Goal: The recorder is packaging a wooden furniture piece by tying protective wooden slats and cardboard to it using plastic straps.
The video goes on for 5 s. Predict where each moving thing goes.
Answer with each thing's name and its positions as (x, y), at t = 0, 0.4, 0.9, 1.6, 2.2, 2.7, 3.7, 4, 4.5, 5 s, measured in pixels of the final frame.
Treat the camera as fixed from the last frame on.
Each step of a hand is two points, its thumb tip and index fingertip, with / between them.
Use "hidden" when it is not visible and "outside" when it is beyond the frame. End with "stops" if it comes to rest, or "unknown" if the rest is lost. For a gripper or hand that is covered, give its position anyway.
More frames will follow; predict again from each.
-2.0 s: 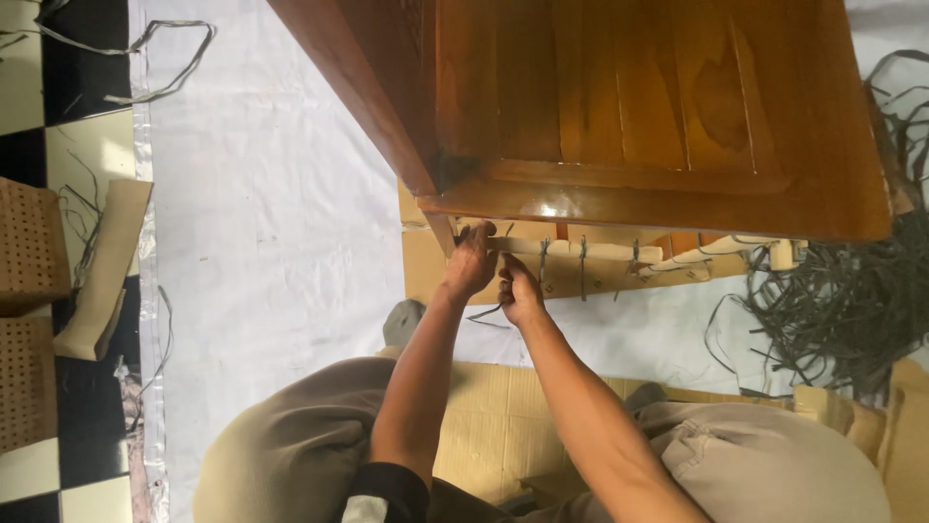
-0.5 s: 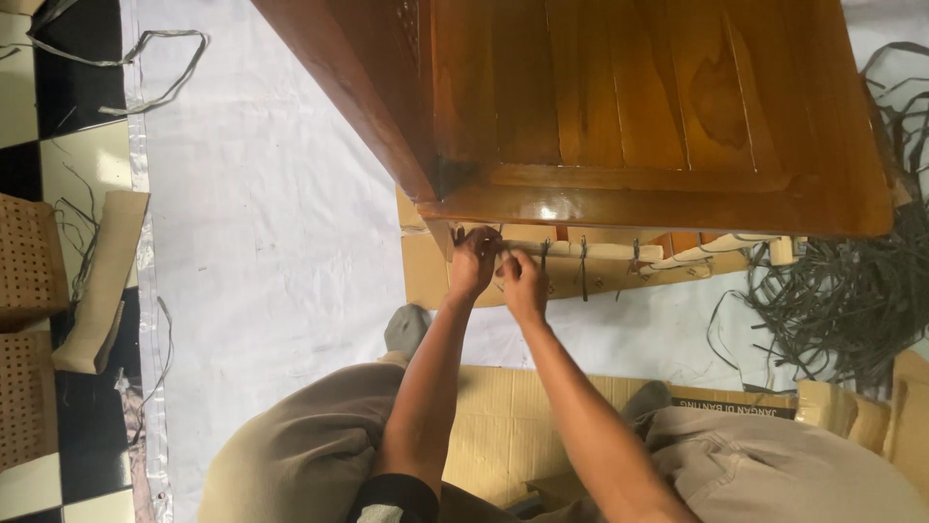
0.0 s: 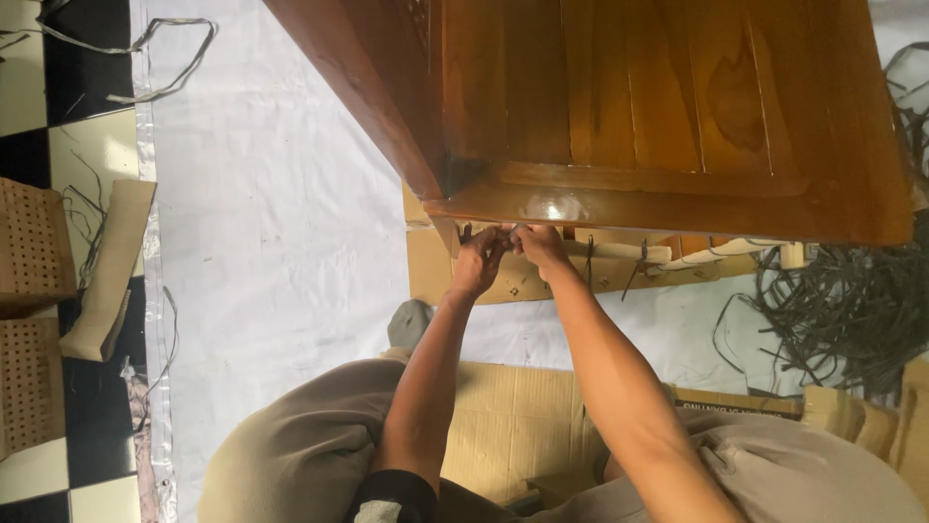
right hand: (515, 229)/(508, 235) (536, 218)/(519, 226) (501, 260)/(521, 248) (496, 259)/(497, 266) (504, 265)/(509, 263) (509, 262)/(510, 262) (512, 254)/(513, 251) (512, 252)/(514, 250) stops

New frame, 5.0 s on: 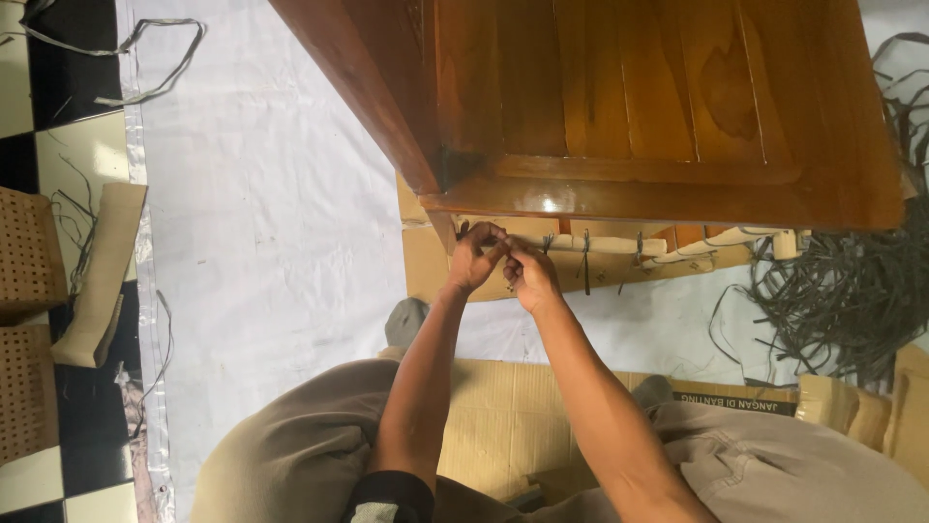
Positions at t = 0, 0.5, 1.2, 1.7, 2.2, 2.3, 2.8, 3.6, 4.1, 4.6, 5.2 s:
left hand: (510, 245)/(503, 244) (499, 225)/(492, 234) (503, 225)/(493, 233) (503, 239)/(500, 242) stops

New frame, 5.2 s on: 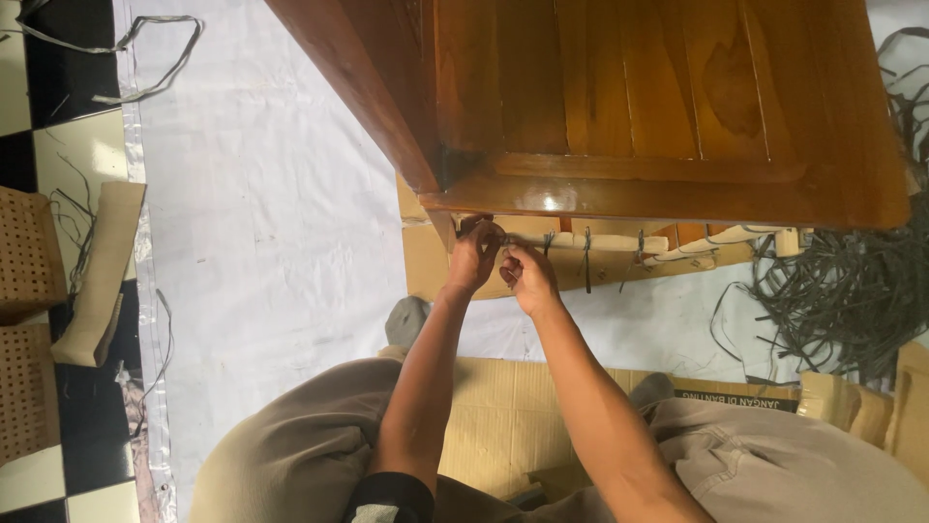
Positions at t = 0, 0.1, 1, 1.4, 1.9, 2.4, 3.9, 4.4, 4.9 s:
short black plastic strap: (504, 243) (504, 243) (500, 248) (498, 249) (500, 252) (503, 249) (512, 262) stops
left hand: (501, 239)/(504, 238) (501, 240)/(503, 240) (500, 228)/(496, 234) (487, 225)/(486, 225) (493, 225)/(489, 231) (506, 239)/(493, 216) (598, 379)/(598, 377) (678, 402)/(681, 388) (690, 382)/(692, 367)
right hand: (510, 244)/(512, 244) (509, 244)/(513, 243) (500, 258)/(504, 256) (501, 266)/(503, 267) (502, 271)/(502, 273) (500, 305)/(499, 304) (598, 385)/(592, 380) (656, 395)/(651, 393) (701, 363)/(706, 353)

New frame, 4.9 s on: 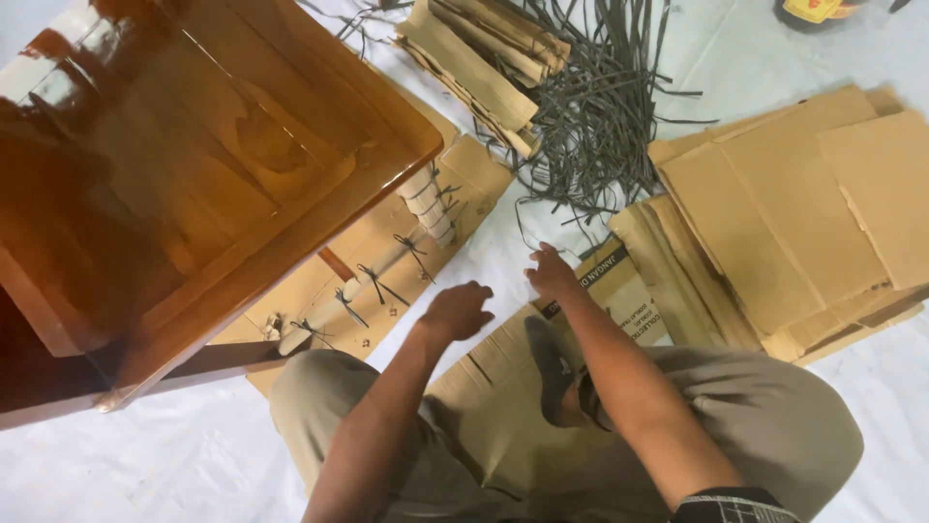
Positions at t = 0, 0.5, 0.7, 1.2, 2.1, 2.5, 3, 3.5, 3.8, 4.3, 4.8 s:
thin black plastic strap: (520, 225) (521, 229) (518, 236) (483, 266) (502, 275) (523, 293) (573, 137) hidden hidden hidden hidden
bunch of cardboard strips: (467, 76) (467, 76) (467, 76) (467, 76) (467, 76) (467, 76) (467, 76) (467, 76) (467, 76) (486, 65) (469, 108)
left hand: (487, 313)/(489, 297) (501, 323)/(500, 305) (489, 305)/(483, 294) (470, 267)/(474, 273) (496, 295)/(501, 293) (502, 317)/(505, 319) (502, 289)/(506, 274) (502, 267)/(499, 253) (535, 291)/(536, 272) (525, 277)/(520, 263) (520, 279)/(517, 260)
right hand: (529, 273)/(533, 260) (534, 286)/(532, 267) (521, 289)/(517, 271) (465, 326)/(450, 312) (516, 250)/(508, 248) (536, 229)/(535, 235) (580, 129)/(582, 122) (560, 152)/(572, 169) (532, 157)/(528, 159) (520, 154)/(518, 149) (494, 198)/(486, 200)

